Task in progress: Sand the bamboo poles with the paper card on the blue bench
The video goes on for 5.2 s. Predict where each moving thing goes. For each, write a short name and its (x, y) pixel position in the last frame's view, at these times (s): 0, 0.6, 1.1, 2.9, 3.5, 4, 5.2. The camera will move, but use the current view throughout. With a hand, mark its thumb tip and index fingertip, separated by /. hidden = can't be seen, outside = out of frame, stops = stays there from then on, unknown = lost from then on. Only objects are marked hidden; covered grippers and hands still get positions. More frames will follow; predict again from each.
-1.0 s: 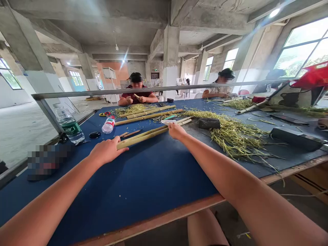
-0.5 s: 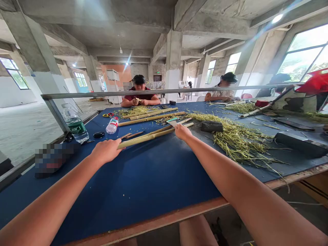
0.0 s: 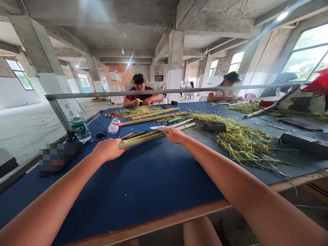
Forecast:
white sandpaper card: (159, 128) (159, 128) (159, 126) (158, 128) (152, 130) (140, 136) (134, 139)
left hand: (128, 148)/(120, 148) (120, 148)/(115, 147) (116, 148)/(117, 145) (120, 151)/(120, 146) (126, 148)/(121, 144) (127, 150)/(124, 145) (131, 151)/(123, 149)
right hand: (165, 132)/(162, 130) (163, 133)/(159, 130) (162, 133)/(157, 130) (164, 132)/(160, 130) (159, 135)/(155, 132) (149, 143)/(142, 138) (145, 145)/(138, 140)

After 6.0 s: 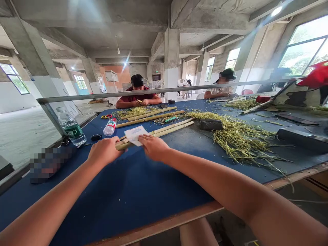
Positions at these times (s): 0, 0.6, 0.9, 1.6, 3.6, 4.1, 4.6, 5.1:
white sandpaper card: (136, 135) (131, 139) (142, 134) (145, 134) (169, 125) (146, 134) (170, 124) (179, 123)
left hand: (126, 148)/(119, 145) (127, 149)/(121, 145) (128, 150)/(121, 148) (125, 150)/(125, 151) (130, 152)/(123, 150) (130, 153)/(122, 152) (129, 151)/(121, 150) (128, 152)/(120, 150)
right hand: (143, 145)/(137, 139) (137, 150)/(128, 143) (144, 144)/(138, 140) (153, 141)/(147, 133) (171, 125)/(171, 129) (148, 136)/(145, 137) (170, 126)/(170, 129) (177, 124)/(176, 127)

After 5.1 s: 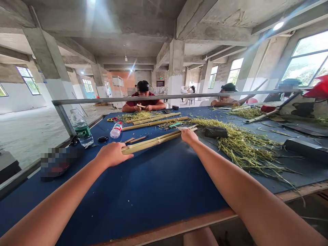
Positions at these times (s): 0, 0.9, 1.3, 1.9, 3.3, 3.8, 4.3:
white sandpaper card: (182, 128) (159, 134) (166, 132) (163, 132) hidden (169, 131) (158, 135)
right hand: (181, 129)/(179, 132) (161, 136)/(161, 140) (167, 134)/(166, 137) (165, 135)/(164, 137) unknown

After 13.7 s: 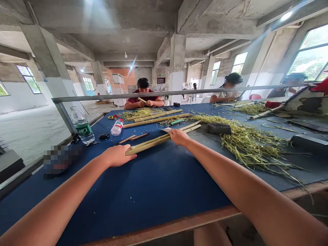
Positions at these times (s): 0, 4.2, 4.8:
white sandpaper card: (168, 130) (137, 145) hidden
right hand: (169, 132)/(169, 136) (145, 148)/(139, 148) unknown

